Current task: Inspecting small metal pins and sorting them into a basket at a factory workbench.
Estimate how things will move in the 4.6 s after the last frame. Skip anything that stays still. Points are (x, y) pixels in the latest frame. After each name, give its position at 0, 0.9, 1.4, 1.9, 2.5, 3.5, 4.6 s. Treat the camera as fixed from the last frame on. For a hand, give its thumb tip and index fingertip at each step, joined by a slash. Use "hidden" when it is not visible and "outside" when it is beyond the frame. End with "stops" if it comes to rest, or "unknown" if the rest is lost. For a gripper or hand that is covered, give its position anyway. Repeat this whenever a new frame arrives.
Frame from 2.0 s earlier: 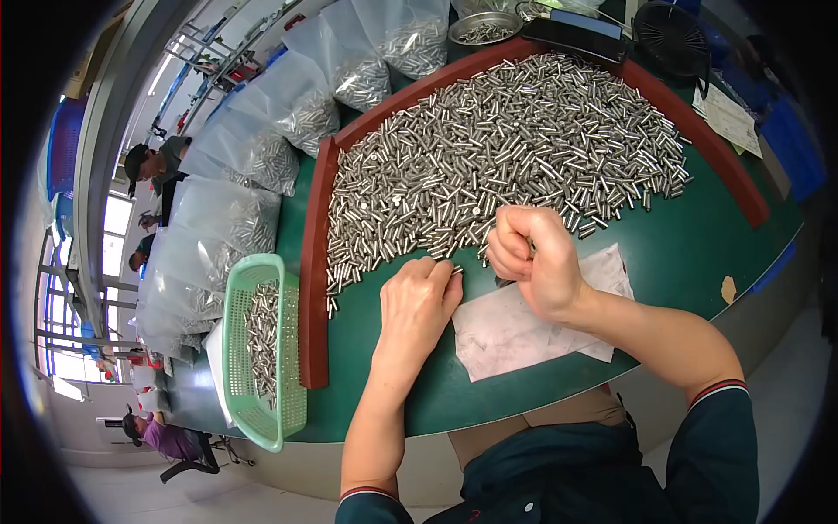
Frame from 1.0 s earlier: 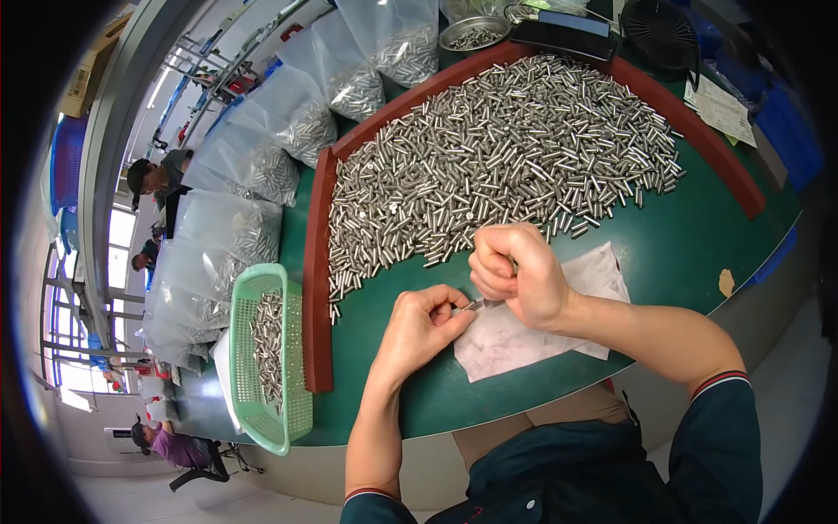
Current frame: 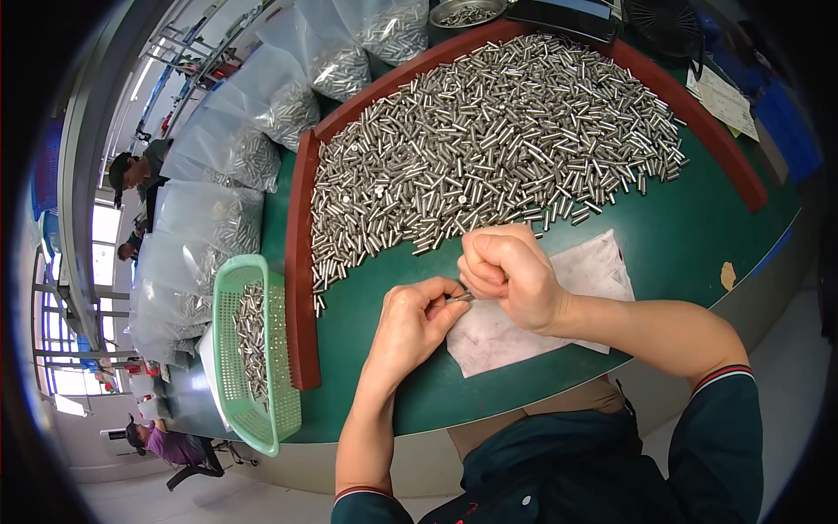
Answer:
dark metal scraper blade: (474, 296) (497, 273) (493, 271) (494, 269) hidden (490, 281) (484, 293)
small steel pin: (458, 299) (461, 297) (433, 272) (414, 264) (416, 269) (466, 303) (433, 283)
left hand: (459, 306)/(454, 296) (459, 304)/(451, 296) (436, 277)/(435, 272) (415, 272)/(424, 262) (396, 264)/(430, 263) (455, 306)/(446, 305) (426, 284)/(428, 284)
right hand: (475, 243)/(503, 277) (498, 198)/(522, 243) (510, 188)/(530, 233) (510, 189)/(530, 232) unknown

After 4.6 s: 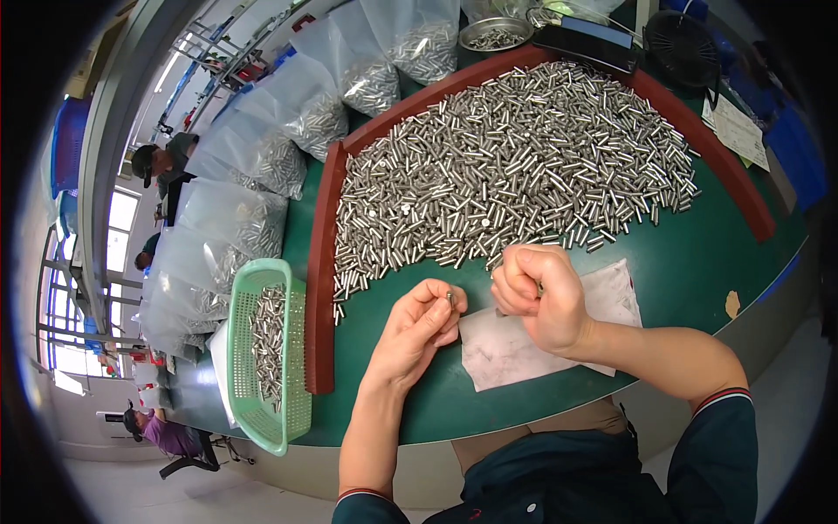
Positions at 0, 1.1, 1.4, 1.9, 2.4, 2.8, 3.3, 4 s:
dark metal scraper blade: (501, 312) (508, 299) (509, 295) (504, 307) (498, 319) (494, 321) (498, 312) (504, 299)
small steel pin: hidden (457, 261) (436, 272) (442, 275) (484, 321) (485, 322) (482, 322) (421, 299)
left hand: (446, 300)/(448, 300) (454, 269)/(445, 264) (427, 274)/(431, 275) (433, 279)/(443, 277) (476, 328)/(468, 326) (478, 328)/(467, 327) (479, 325)/(468, 327) (408, 273)/(425, 285)

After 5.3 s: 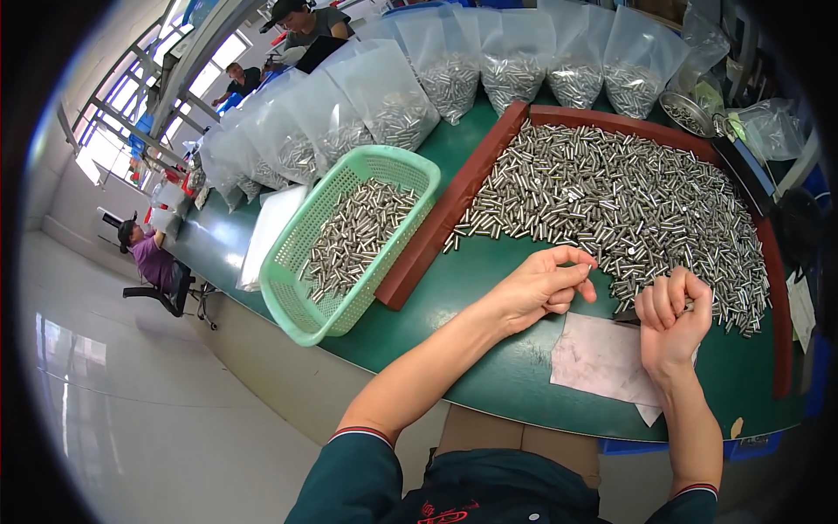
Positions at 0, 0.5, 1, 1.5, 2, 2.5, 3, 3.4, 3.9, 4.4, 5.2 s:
dark metal scraper blade: (626, 316) (627, 316) (627, 316) (631, 315) (632, 316) (623, 325) (619, 331) (616, 332) (631, 319) (630, 324) (630, 331)
small steel pin: (593, 266) (588, 264) (588, 265) (585, 288) (579, 282) (585, 331) (584, 330) (584, 330) (588, 319) hidden hidden
small steel pin: hidden hidden hidden hidden hidden hidden hidden hidden hidden (576, 258) (579, 332)
left hand: (583, 267)/(590, 267) (582, 267)/(582, 267) (586, 270)/(580, 267) (580, 281)/(589, 283) (579, 271)/(586, 283) (578, 333)/(568, 327) (576, 331)/(569, 325) (578, 333)/(569, 326) (585, 319)/(577, 317) (575, 257)/(562, 268) (568, 335)/(568, 326)

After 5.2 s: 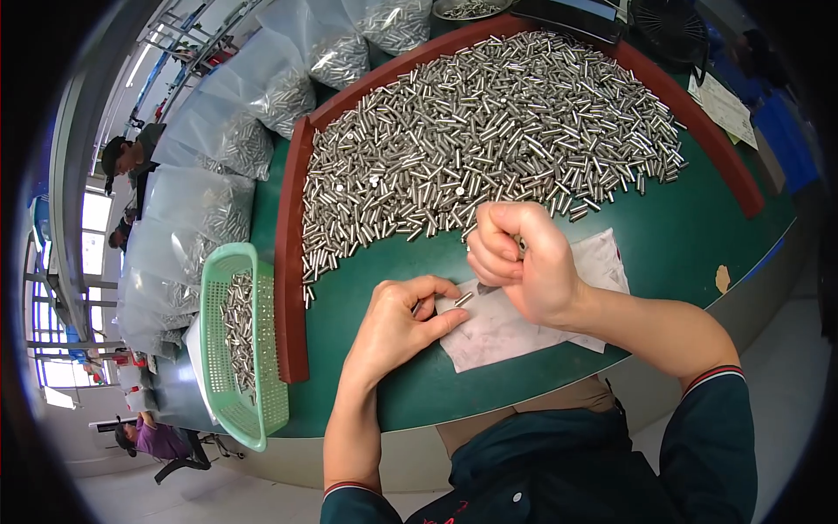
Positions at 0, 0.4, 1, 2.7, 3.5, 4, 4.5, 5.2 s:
small steel pin: hidden hidden hidden hidden (415, 236) (419, 243) (407, 249) (395, 246)
left hand: (451, 312)/(448, 302) (455, 306)/(449, 305) (454, 306)/(447, 305) (251, 269)/(263, 255) (409, 247)/(402, 243) (408, 251)/(410, 241) (397, 247)/(415, 241) (381, 242)/(409, 239)

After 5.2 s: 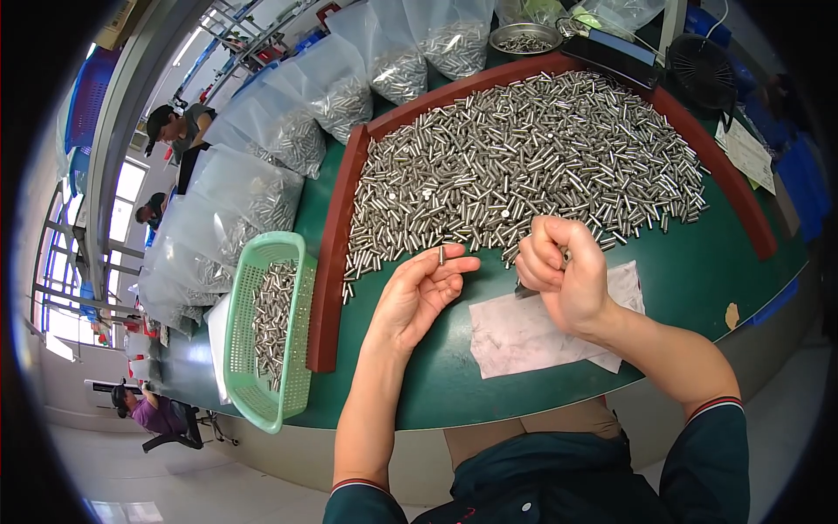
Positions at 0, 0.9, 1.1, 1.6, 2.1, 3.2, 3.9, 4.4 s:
dark metal scraper blade: (524, 291) (528, 289) (526, 291) (527, 291) (526, 293) (504, 300) (500, 300) (511, 294)
small steel pin: hidden (478, 267) (477, 268) (472, 271) (461, 266) (493, 303) (492, 304) (448, 268)
left hand: (430, 250)/(454, 251) (475, 274)/(465, 269) (473, 275)/(462, 271) (463, 276)/(458, 269) (455, 270)/(452, 267) (484, 307)/(478, 303) (483, 307)/(480, 307) (439, 265)/(453, 256)
right hand: (545, 227)/(559, 264) (543, 222)/(557, 264) (542, 223)/(557, 265) (541, 221)/(556, 264) (540, 228)/(558, 266) (525, 250)/(539, 284) (516, 252)/(531, 288) (539, 240)/(553, 278)

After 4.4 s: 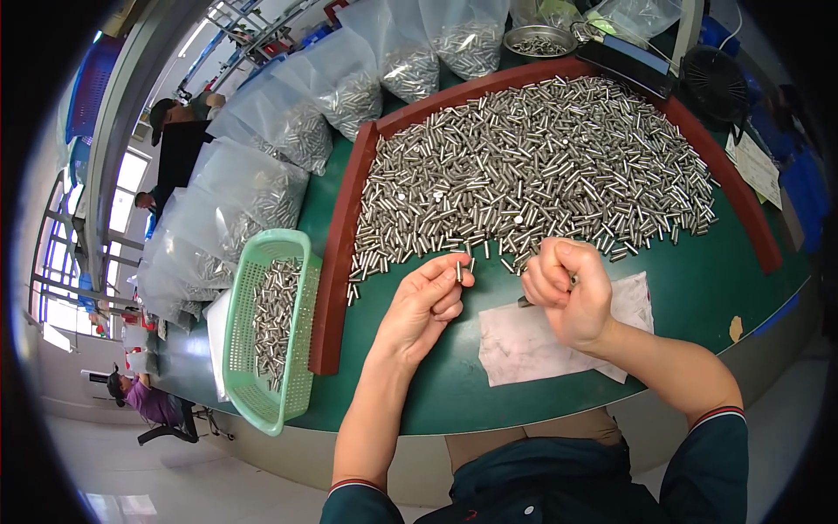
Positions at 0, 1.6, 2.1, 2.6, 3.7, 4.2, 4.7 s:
small steel pin: (471, 263) (466, 262) (464, 259) (452, 264) hidden hidden hidden
small steel pin: hidden hidden hidden hidden (475, 259) (448, 253) (436, 260)
left hand: (450, 268)/(464, 260) (458, 265)/(460, 255) (457, 266)/(461, 255) (437, 253)/(454, 255) (471, 264)/(470, 266) (440, 256)/(450, 249) (414, 245)/(437, 251)

